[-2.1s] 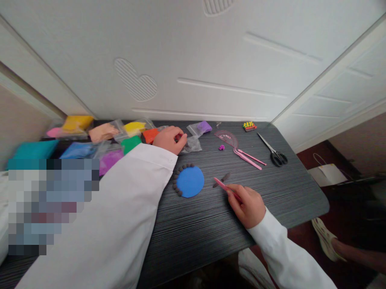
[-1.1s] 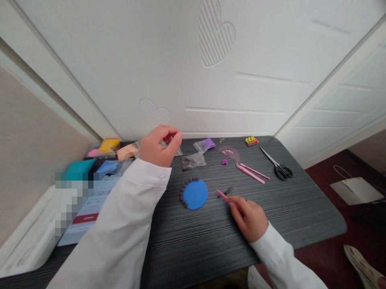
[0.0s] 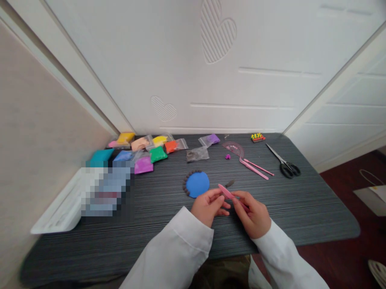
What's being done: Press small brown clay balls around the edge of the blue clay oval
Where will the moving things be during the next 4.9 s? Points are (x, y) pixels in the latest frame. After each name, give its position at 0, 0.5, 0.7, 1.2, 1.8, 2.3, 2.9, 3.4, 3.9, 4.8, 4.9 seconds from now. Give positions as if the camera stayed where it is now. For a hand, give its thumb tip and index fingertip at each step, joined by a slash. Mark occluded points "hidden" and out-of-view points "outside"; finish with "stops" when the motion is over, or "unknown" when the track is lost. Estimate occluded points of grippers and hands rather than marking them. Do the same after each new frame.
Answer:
pink plastic clay knife: (230, 196) (240, 189) (238, 190) (238, 190) (237, 193) (232, 189) (232, 192) (241, 188) (240, 188) (234, 185) (233, 183)
left hand: (228, 196)/(227, 191) (221, 194)/(223, 191) (222, 197)/(222, 190) (216, 188)/(217, 200) (217, 192)/(219, 200) (218, 197)/(222, 194) (215, 197)/(219, 194) (214, 193)/(217, 196) stops
right hand: (236, 203)/(231, 195) (243, 194)/(240, 188) (240, 195)/(237, 188) (240, 195)/(236, 189) (239, 196)/(237, 192) (237, 196)/(234, 192) (236, 200)/(233, 196) (244, 193)/(239, 186) (243, 194)/(238, 188) (238, 191)/(236, 187) (238, 190)/(235, 187)

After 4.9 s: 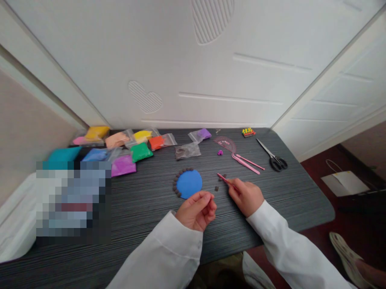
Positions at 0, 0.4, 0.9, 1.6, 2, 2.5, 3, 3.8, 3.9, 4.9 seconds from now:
pink plastic clay knife: (227, 181) (228, 182) (237, 174) (240, 173) hidden hidden hidden (244, 178) (244, 178) hidden
small brown clay piece: (224, 176) (224, 176) (224, 176) (230, 186) (231, 170) (211, 168) (210, 166) (196, 177) (197, 178) (212, 166)
left hand: (213, 196)/(213, 199) (213, 196)/(212, 201) (215, 201)/(214, 192) (214, 200)/(212, 194) (163, 167)/(155, 154) (173, 163)/(174, 156) (187, 173)/(186, 169) (194, 182)/(198, 177) (193, 182)/(198, 175) (172, 161)/(170, 161)
right hand: (233, 189)/(229, 185) (232, 187)/(228, 183) (241, 180)/(237, 174) (232, 185)/(229, 179) (231, 170)/(230, 168) (215, 170)/(214, 169) (212, 171)/(209, 167) (200, 183)/(198, 177) (201, 183)/(198, 177) (214, 172)/(215, 167)

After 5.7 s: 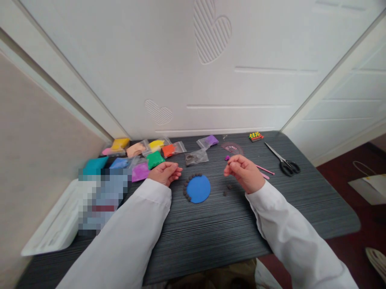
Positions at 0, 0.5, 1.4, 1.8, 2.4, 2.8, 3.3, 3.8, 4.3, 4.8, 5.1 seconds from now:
small brown clay piece: (229, 163) (233, 159) (223, 174) stops
left hand: (179, 164)/(176, 166) (177, 163)/(177, 164) (180, 167)/(179, 166) (179, 165)/(180, 163) (174, 160)/(174, 167) (174, 160)/(177, 166) (168, 158)/(171, 168) (169, 159)/(175, 164) (172, 161)/(176, 161) (177, 164)/(178, 164) (174, 160)/(176, 167)
right hand: (230, 164)/(229, 164) (235, 158)/(235, 158) (226, 177)/(220, 173) (233, 172)/(223, 166) (223, 177)/(221, 173) (223, 175)/(221, 171) (223, 174)/(221, 171) stops

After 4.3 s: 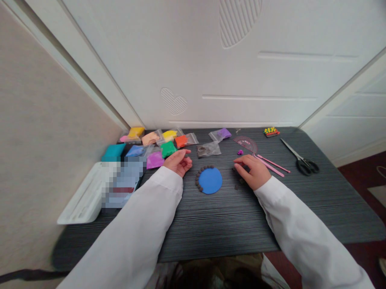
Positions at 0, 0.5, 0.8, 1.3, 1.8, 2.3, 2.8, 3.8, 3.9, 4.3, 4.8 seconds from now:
small brown clay ball: hidden hidden hidden (195, 158) (212, 184) (214, 183) (218, 203) (226, 220) (227, 222) (231, 216) (235, 209)
left hand: (186, 151)/(189, 151) (191, 154)/(191, 154) (187, 150)/(189, 157) (194, 159)/(192, 155) (212, 187)/(209, 173) (200, 168)/(202, 164) (172, 144)/(183, 157) (175, 147)/(185, 155) stops
right hand: (237, 167)/(234, 163) (238, 165)/(234, 161) (238, 165)/(234, 161) (238, 165)/(234, 160) (217, 190)/(214, 179) (219, 189)/(215, 183) (224, 209)/(217, 203) (237, 243)/(228, 219) (236, 245)/(226, 225) (235, 243)/(226, 220) (247, 195)/(242, 181)

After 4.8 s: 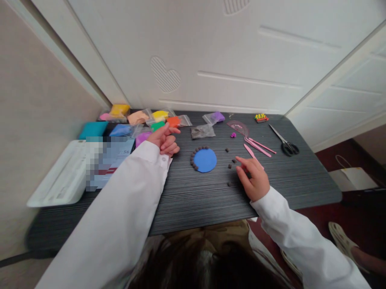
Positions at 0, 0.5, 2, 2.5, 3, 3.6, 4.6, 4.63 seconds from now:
right hand: (239, 172)/(235, 159) (211, 198)/(200, 173) (206, 207)/(195, 177) (211, 216)/(198, 186) (213, 215)/(201, 186) (207, 238)/(190, 204) (210, 222)/(196, 190) (208, 225)/(194, 192)

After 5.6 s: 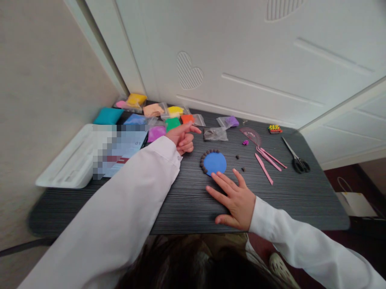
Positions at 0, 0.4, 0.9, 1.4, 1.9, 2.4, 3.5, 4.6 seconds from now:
small brown clay ball: hidden hidden hidden (230, 200) (233, 188) (228, 147) stops
left hand: (191, 123)/(201, 132) (193, 124)/(201, 132) (193, 124)/(201, 133) (192, 123)/(200, 133) (197, 127)/(203, 134) (210, 142)/(210, 143) (208, 147)/(211, 140) (212, 151)/(215, 143)
right hand: (214, 225)/(207, 189) (212, 216)/(204, 182) (213, 219)/(205, 181) (246, 207)/(241, 195) (236, 192)/(234, 185) (231, 151)/(227, 145) (234, 149)/(230, 145) (229, 151)/(228, 147)

